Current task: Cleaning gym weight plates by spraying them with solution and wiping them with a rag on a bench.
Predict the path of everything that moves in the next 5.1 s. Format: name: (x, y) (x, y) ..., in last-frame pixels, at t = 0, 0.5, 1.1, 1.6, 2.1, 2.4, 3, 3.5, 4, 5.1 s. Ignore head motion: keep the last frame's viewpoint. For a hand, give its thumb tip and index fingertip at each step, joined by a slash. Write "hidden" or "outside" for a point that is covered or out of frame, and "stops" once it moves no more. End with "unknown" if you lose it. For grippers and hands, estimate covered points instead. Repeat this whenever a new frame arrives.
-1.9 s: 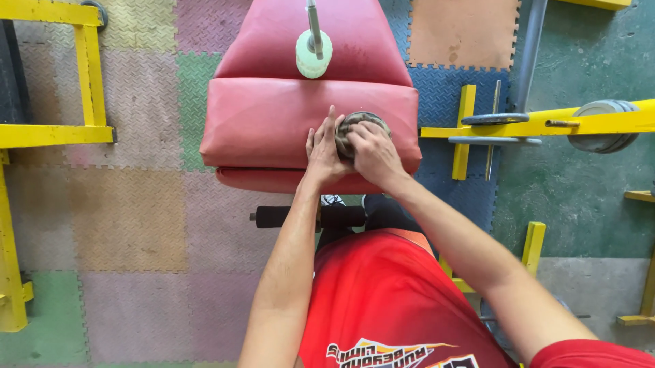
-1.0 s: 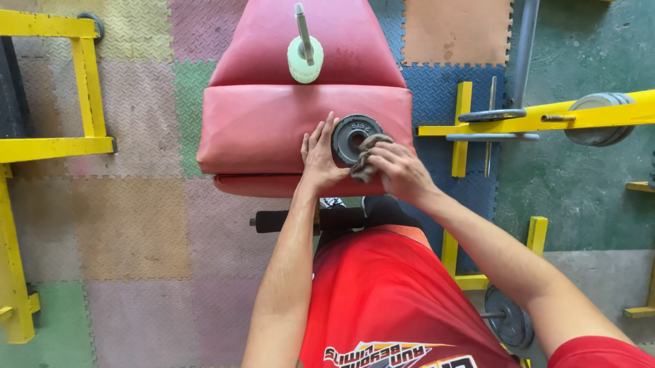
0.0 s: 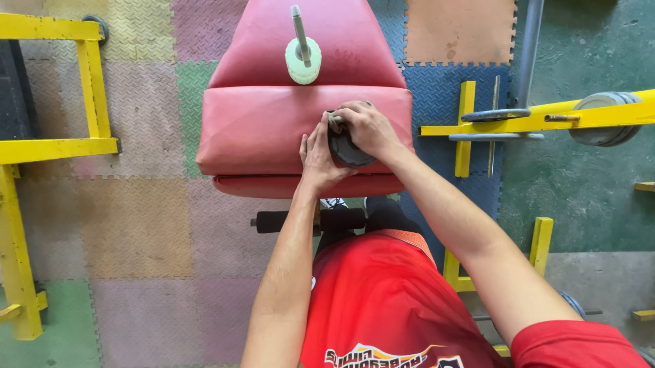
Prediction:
small dark gray weight plate: (353, 142) (356, 139) (359, 137) (360, 138) (361, 137) (365, 119) (352, 143) (355, 137) stops
dirty olive-brown rag: (338, 121) (367, 151) (351, 141) (357, 161) (402, 117) (399, 117) (359, 119) (340, 150) (341, 152) (366, 114)
left hand: (355, 173)/(322, 114) (358, 173)/(325, 116) (351, 172)/(322, 114) (354, 166)/(326, 114) (370, 160)/(375, 137) (364, 128)/(358, 116) (354, 174)/(324, 128) (349, 175)/(332, 121) (354, 168)/(330, 119) (355, 169)/(330, 120)
right hand: (350, 122)/(338, 114) (371, 166)/(377, 165) (353, 156)/(343, 141) (363, 168)/(358, 162) (406, 119)/(400, 114) (400, 118)/(395, 118) (362, 133)/(358, 117) (351, 164)/(340, 157) (359, 161)/(348, 154) (377, 124)/(377, 115)

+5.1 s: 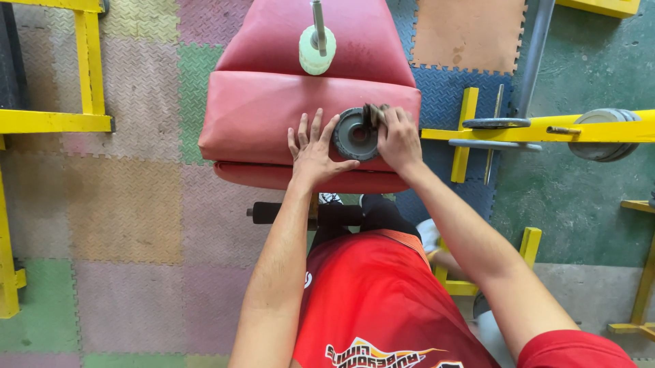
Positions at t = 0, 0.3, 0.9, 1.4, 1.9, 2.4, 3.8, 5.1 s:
small dark gray weight plate: (358, 134) (356, 136) (360, 134) (362, 131) (360, 133) (356, 137) (412, 131) (513, 147)
dirty olive-brown rag: (375, 114) (339, 111) (371, 151) (342, 127) (337, 152) (357, 113) (351, 92) (351, 92)
left hand: (358, 168)/(335, 117) (359, 169)/(318, 110) (350, 179)/(323, 111) (343, 164)/(328, 114) (344, 167)/(316, 110) (347, 175)/(325, 111) (435, 120)/(435, 119) (547, 130)/(522, 121)
right hand: (383, 125)/(383, 116) (341, 126)/(332, 119) (373, 171)/(374, 147) (342, 133)/(343, 111) (347, 157)/(339, 135) (368, 113)/(363, 96) (446, 129)/(441, 121) (552, 150)/(557, 147)

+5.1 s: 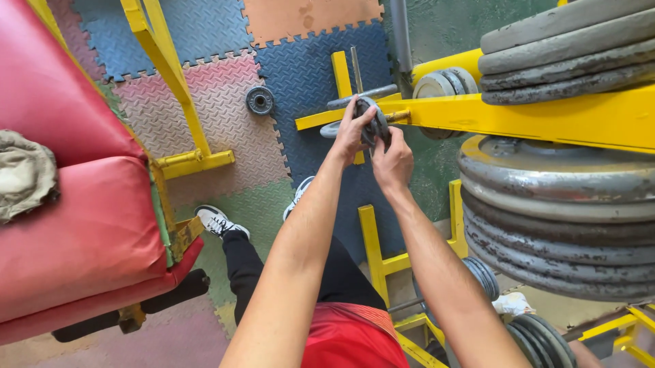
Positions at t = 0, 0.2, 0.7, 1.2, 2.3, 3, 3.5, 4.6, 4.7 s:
small dark gray weight plate: (372, 123) (377, 122) (390, 112) (398, 115) (366, 118) stops
small dark gray weight plate: (260, 100) (260, 100) (260, 100) (260, 100) (260, 100) (267, 127) (265, 131) (163, 153) (140, 172)
left hand: (372, 109)/(356, 95) (377, 110)/(365, 96) (393, 110)/(386, 91) (386, 102)/(373, 89) (260, 126)/(258, 127) (270, 139)/(254, 129) (262, 133)/(254, 134) (142, 137)/(137, 128) (119, 156)/(113, 147)
right hand: (378, 137)/(385, 130) (380, 139)/(392, 127) (393, 139)/(403, 114) (394, 139)/(415, 115) (281, 128)/(280, 126) (275, 136)/(285, 124) (279, 120)/(279, 124) (192, 123)/(201, 139) (166, 140)/(182, 154)

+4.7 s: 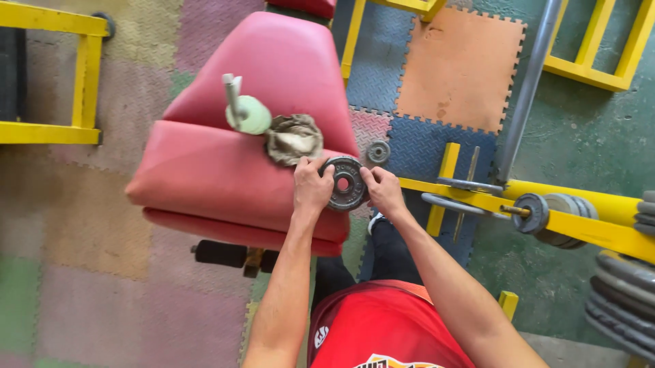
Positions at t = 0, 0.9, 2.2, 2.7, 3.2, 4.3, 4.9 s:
small dark gray weight plate: (343, 184) (250, 215) (256, 185) (256, 185) (256, 185) (256, 185) (265, 196)
dirty olive-brown rag: (294, 140) (294, 140) (336, 147) (343, 159) (289, 139) (291, 165) (311, 196)
pale green spray bottle: (247, 113) (247, 113) (219, 232) (231, 255) (216, 235) (237, 113) (237, 113)
left hand: (331, 165)/(327, 156) (233, 194)/(227, 191) (192, 219)/(199, 204) (225, 237)/(231, 226) (209, 224)/(205, 191) (236, 148)/(211, 107) (268, 228)/(230, 170)
right hand: (364, 167)/(363, 181) (258, 191)/(277, 195) (299, 164)/(305, 154) (305, 171)/(305, 164) (258, 162)/(253, 158) (251, 192)/(253, 177) (262, 235)/(257, 228)

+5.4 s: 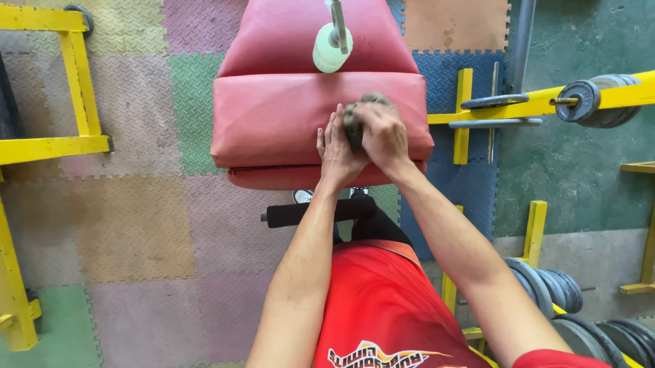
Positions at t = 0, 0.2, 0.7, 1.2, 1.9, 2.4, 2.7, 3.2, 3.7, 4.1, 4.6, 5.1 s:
small dark gray weight plate: (366, 130) (368, 130) (369, 122) (373, 116) (375, 118) (375, 118) (373, 123) (373, 117) (380, 91) (363, 113) (364, 123) (366, 118)
dirty olive-brown rag: (366, 112) (370, 110) (367, 102) (393, 104) (389, 114) (387, 121) (359, 108) (390, 112) (409, 85) (376, 105) (358, 104) (364, 115)
left hand: (373, 156)/(337, 106) (379, 157)/(337, 106) (380, 148)/(334, 99) (385, 148)/(340, 97) (383, 153)/(343, 100) (383, 152)/(343, 100) (385, 151)/(343, 100) (382, 155)/(369, 103) (383, 113)/(368, 99) (352, 111)/(339, 115) (378, 149)/(337, 103) (378, 154)/(340, 103)
right hand: (364, 123)/(352, 116) (366, 119)/(365, 112) (364, 114)/(359, 110) (397, 124)/(388, 117) (401, 120)/(391, 115) (396, 128)/(393, 121) (370, 111)/(360, 106) (405, 121)/(396, 116) (414, 82)/(407, 84) (386, 110)/(381, 106) (364, 108)/(361, 100) (370, 135)/(360, 131)

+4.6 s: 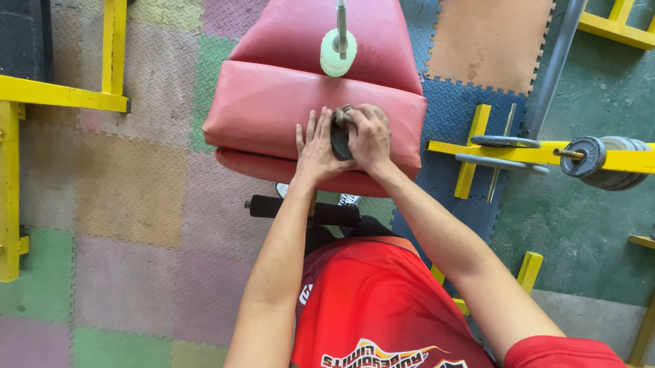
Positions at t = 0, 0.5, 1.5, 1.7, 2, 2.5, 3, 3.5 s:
dirty olive-brown rag: (347, 117) (349, 129) (375, 140) (382, 114) (347, 103) (375, 114) (366, 102) (336, 139)
left hand: (360, 164)/(328, 112) (359, 168)/(332, 112) (363, 163)/(335, 107) (360, 165)/(334, 108) (360, 166)/(331, 108) (359, 164)/(331, 107) (361, 167)/(326, 103) (339, 160)/(333, 106)
right hand: (353, 122)/(351, 113) (352, 148)/(342, 142) (373, 157)/(365, 151) (387, 129)/(375, 123) (359, 109)/(345, 102) (386, 121)/(378, 112) (377, 110)/(363, 103) (346, 147)/(338, 135)

